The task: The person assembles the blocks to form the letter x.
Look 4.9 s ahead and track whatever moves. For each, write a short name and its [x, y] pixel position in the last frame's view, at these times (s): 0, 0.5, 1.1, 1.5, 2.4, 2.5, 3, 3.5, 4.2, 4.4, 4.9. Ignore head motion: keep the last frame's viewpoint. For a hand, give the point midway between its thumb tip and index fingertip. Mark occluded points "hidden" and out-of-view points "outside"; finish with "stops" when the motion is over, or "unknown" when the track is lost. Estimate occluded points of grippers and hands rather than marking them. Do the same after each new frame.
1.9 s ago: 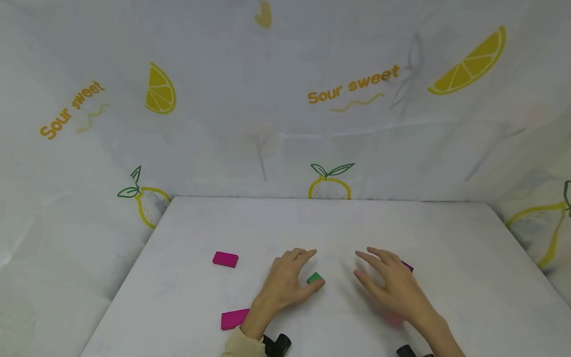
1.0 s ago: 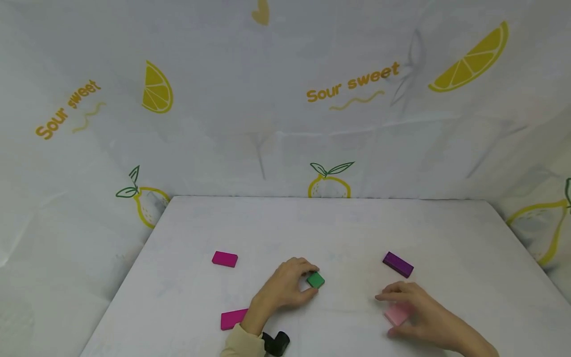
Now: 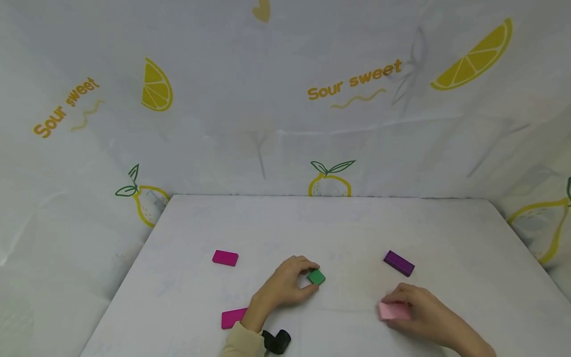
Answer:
light pink block: [395, 311] [378, 304] [349, 297] [338, 294] [333, 291] stops
right hand: [392, 316] [375, 308] [349, 299] [338, 296] [333, 295] [333, 295] [333, 291] [332, 290] stops

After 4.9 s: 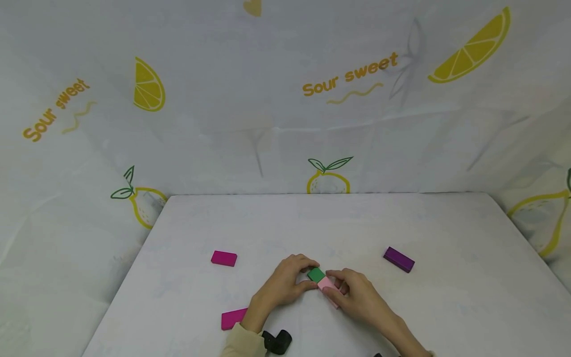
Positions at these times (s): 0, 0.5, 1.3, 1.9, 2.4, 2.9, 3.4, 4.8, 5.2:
magenta block: [235, 318] [235, 318] [235, 318] [235, 318] [235, 318] [235, 318] [237, 317] [289, 293] [299, 288]
left hand: [326, 278] [325, 278] [318, 275] [293, 288] [272, 304] [260, 316] [255, 321] [303, 295] [312, 289]

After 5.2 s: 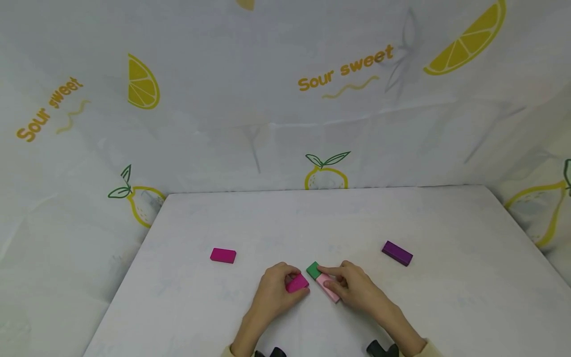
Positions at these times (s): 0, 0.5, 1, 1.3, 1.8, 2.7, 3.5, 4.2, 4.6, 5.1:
magenta block: [297, 284] [301, 280] [302, 279] [302, 280] [303, 279] [303, 279] [305, 279] stops
left hand: [311, 284] [315, 282] [316, 282] [316, 281] [316, 282] [316, 281] [321, 275] [327, 275] stops

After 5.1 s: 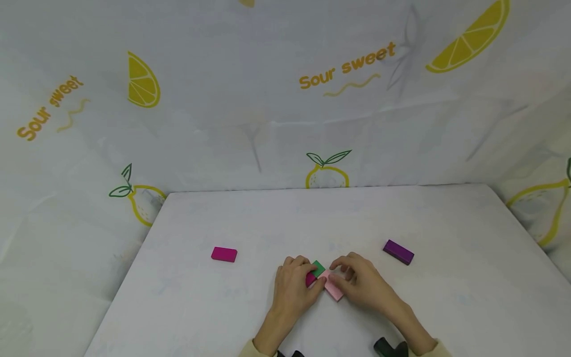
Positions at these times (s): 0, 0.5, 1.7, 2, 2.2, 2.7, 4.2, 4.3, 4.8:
purple block: [399, 252] [399, 252] [399, 250] [398, 251] [398, 250] [398, 251] [352, 250] [350, 250] [337, 254]
right hand: [337, 276] [367, 259] [398, 251] [399, 252] [401, 252] [400, 253] [356, 252] [353, 254] [343, 258]

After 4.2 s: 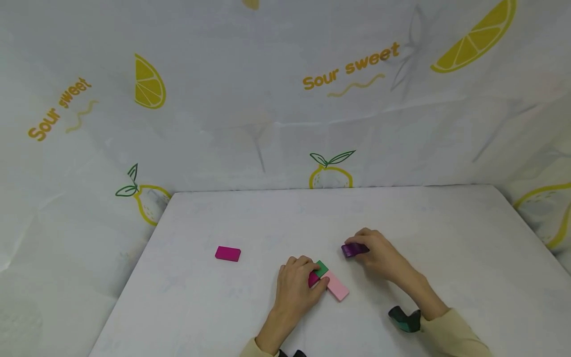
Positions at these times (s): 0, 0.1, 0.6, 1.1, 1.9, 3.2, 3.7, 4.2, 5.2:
purple block: [355, 250] [353, 251] [341, 255] [334, 257] [332, 259] [331, 260] [330, 260] [329, 260] [331, 255]
right hand: [359, 253] [356, 254] [346, 258] [340, 260] [337, 261] [336, 261] [336, 261] [334, 266] [334, 273]

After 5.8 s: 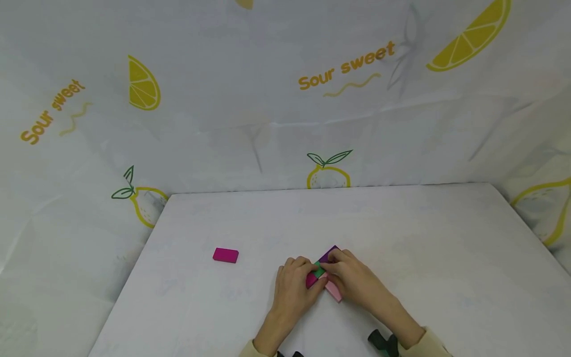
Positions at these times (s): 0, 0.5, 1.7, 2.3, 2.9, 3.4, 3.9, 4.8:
left hand: [329, 275] [329, 275] [330, 274] [299, 263] [261, 256] [239, 256] stops

